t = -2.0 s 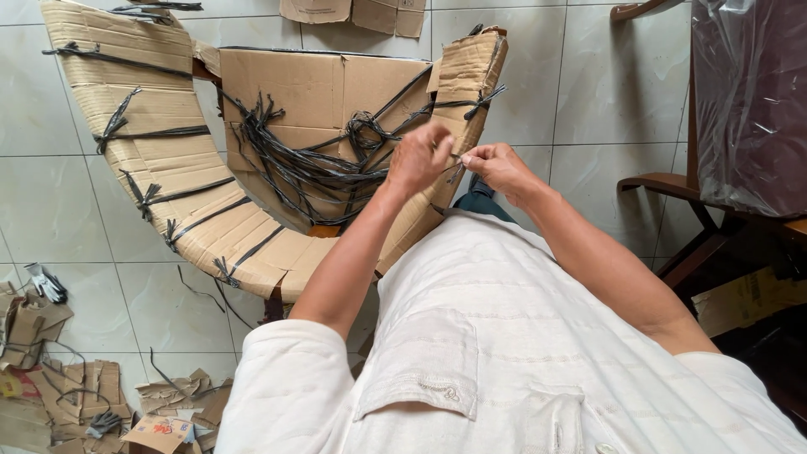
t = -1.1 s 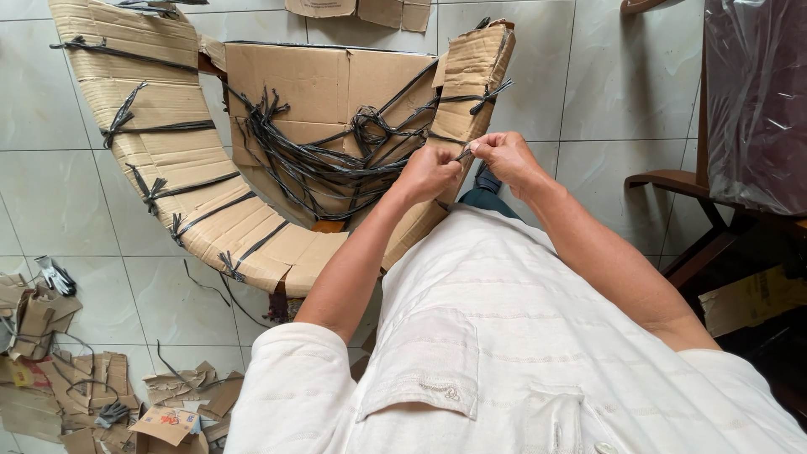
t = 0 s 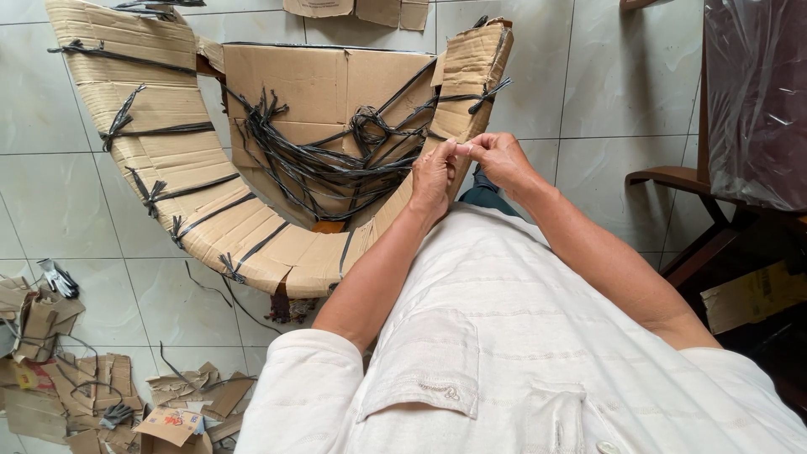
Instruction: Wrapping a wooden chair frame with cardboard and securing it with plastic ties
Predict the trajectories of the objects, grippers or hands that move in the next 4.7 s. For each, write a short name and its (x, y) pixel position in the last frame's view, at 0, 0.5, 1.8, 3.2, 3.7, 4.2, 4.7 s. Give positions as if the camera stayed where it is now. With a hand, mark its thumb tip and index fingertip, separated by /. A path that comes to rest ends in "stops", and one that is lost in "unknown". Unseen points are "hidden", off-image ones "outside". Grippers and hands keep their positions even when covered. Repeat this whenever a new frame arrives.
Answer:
black plastic tie: (449, 144) (453, 145) (496, 155) (463, 122) (465, 132) (468, 142) (462, 138)
left hand: (459, 144)/(467, 150) (463, 150)/(457, 152) (483, 140)/(483, 142) (463, 134)/(458, 121) (466, 146)/(462, 119) (467, 145)/(468, 119) (468, 154)/(465, 145)
right hand: (461, 149)/(461, 154) (466, 150)/(465, 156) (537, 163)/(535, 175) (475, 137)/(475, 140) (477, 137)/(473, 134) (471, 145)/(468, 143) (471, 145)/(470, 147)

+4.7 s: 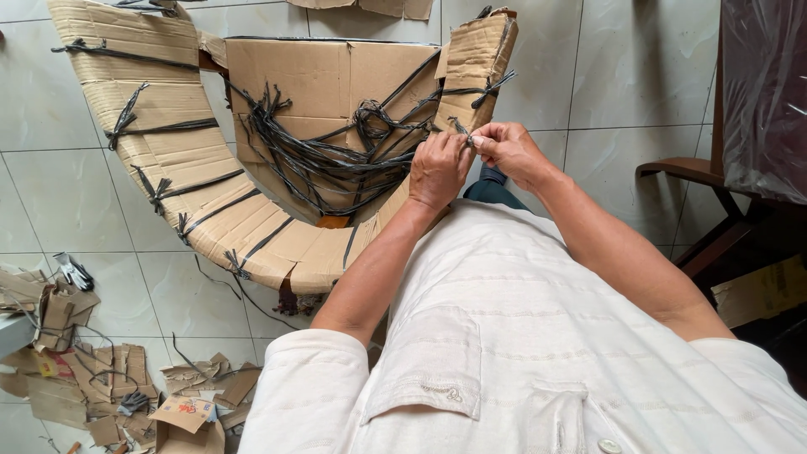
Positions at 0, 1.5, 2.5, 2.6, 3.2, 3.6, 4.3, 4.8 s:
black plastic tie: (463, 132) (464, 139) (439, 132) stops
black plastic tie: hidden hidden (367, 160) (365, 166) (316, 171) (291, 123) (580, 7) (644, 70)
left hand: (468, 148)/(466, 139) (376, 219)/(373, 229) (367, 221)/(363, 228) (366, 222)/(361, 228) (372, 225)/(367, 230) (382, 226)/(375, 230) (434, 137)/(447, 169) (365, 131)/(381, 148)
right hand: (472, 139)/(471, 141) (505, 120)/(500, 117) (371, 163)/(369, 159) (367, 171)/(367, 162) (315, 171)/(318, 171) (301, 118)/(288, 133) outside outside

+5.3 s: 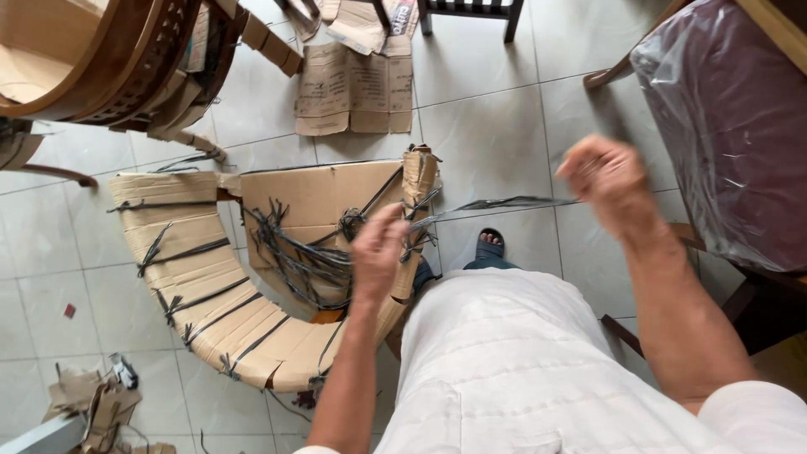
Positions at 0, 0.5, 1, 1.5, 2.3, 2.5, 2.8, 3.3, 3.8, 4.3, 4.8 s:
black plastic tie: (498, 203) (493, 247) (564, 208) (479, 243) (409, 202) (410, 197) (404, 192) (455, 172) (431, 186) (415, 177) (414, 175)
left hand: (406, 223)/(403, 204) (469, 239)/(472, 243) (481, 250)/(474, 259) (405, 235)/(411, 246) (399, 209)/(407, 207) (408, 197)/(418, 205) (398, 189)/(403, 190) (339, 177)/(349, 176) (419, 180)/(422, 179) (419, 176)/(424, 189) (404, 167)/(420, 185)
right hand: (569, 143)/(564, 170) (514, 242)/(515, 259) (499, 261)/(490, 233) (494, 244)/(491, 242) (459, 216)/(457, 214) (451, 208)/(450, 208) (429, 196)/(428, 198) (495, 177)/(498, 193) (446, 184)/(460, 190) (406, 160)/(415, 172) (415, 169)/(423, 173)

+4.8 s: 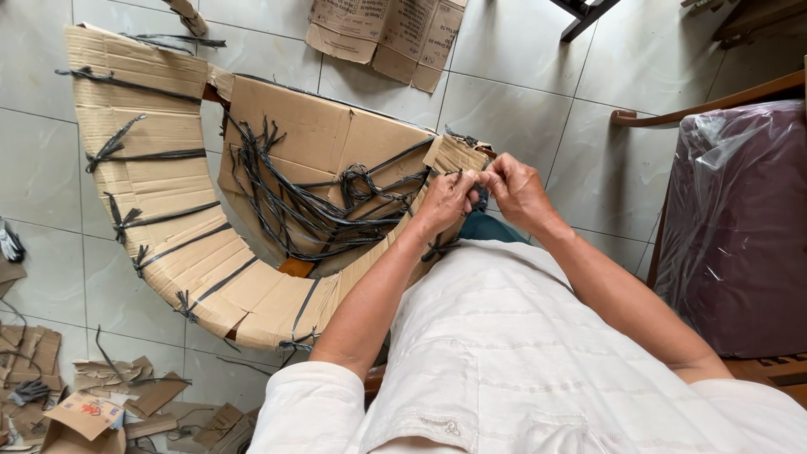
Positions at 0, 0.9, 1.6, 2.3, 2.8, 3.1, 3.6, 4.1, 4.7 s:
black plastic tie: (479, 179) (495, 180) (466, 169) (475, 176) (476, 180) (480, 175) (469, 178) (463, 185) (481, 184)
left hand: (477, 168)/(482, 193) (480, 174)/(476, 174) (474, 164)/(467, 182) (479, 166)/(470, 181) (480, 175)/(476, 191) (481, 171)/(472, 186) (475, 158)/(470, 171) (446, 154)/(451, 155) (464, 185)/(459, 193)
right hand: (482, 172)/(487, 179) (529, 170)/(527, 183) (481, 188)/(479, 157) (481, 181)/(482, 175) (487, 177)/(484, 185) (480, 187)/(485, 177) (475, 187)/(472, 189) (478, 191)/(471, 190) (500, 181)/(498, 186)

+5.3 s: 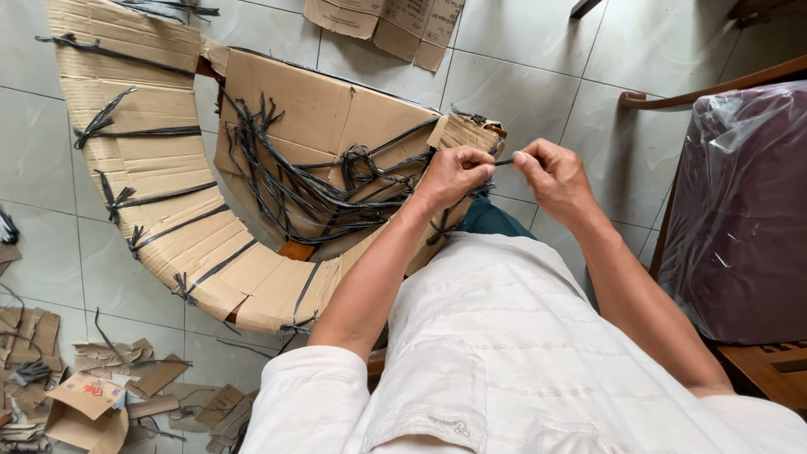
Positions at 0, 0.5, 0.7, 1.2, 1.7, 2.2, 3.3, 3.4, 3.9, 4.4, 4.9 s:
black plastic tie: (502, 161) (483, 150) (482, 154) (469, 147) (475, 145) (475, 150) (477, 155) (477, 156) (484, 162) (460, 166) (460, 166)
left hand: (494, 170)/(495, 162) (494, 165)/(493, 163) (493, 165)/(489, 164) (488, 149)/(476, 148) (482, 167)/(463, 131) (477, 165)/(461, 128) (484, 167)/(479, 166) (483, 166)/(476, 171) (466, 168)/(465, 168) (408, 239)/(404, 237) (344, 285)/(333, 276)
right hand: (516, 155)/(516, 170) (491, 153)/(481, 145) (489, 152)/(486, 154) (488, 153)/(491, 158) (487, 155)/(494, 156) (488, 160)/(481, 156) (487, 161)/(488, 164) (486, 161)/(488, 162) (499, 158)/(504, 164) (579, 216)/(580, 221) (522, 232)/(524, 232)

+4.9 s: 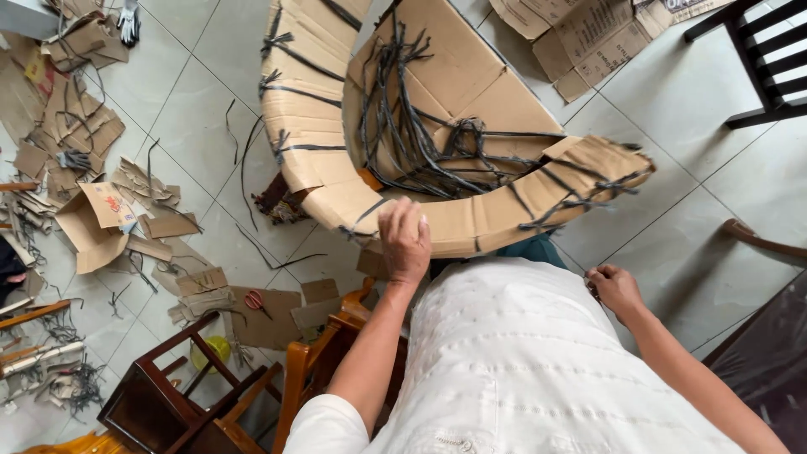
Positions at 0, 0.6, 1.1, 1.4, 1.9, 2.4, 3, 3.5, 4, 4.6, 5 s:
black plastic tie: hidden hidden hidden (454, 174) (429, 154) (401, 129) (472, 179) (541, 310) (428, 263) (466, 304) (431, 269)
left hand: (421, 218)/(418, 204) (333, 195)/(302, 187) (322, 186)/(302, 191) (318, 185)/(300, 190) (316, 179)/(300, 187) (321, 189)/(305, 194) (360, 212)/(376, 182) (387, 236)/(369, 248) (428, 208)/(435, 233) (404, 211)/(403, 228) (438, 262)/(436, 269)
right hand: (589, 273)/(589, 276) (490, 289)/(489, 293) (449, 174)/(455, 175) (457, 178)/(459, 175) (433, 169)/(438, 169) (409, 142)/(408, 138) (482, 175)/(473, 168) (634, 318)/(615, 289) (437, 273)/(427, 279) (488, 315)/(487, 329) (433, 280)/(434, 269)

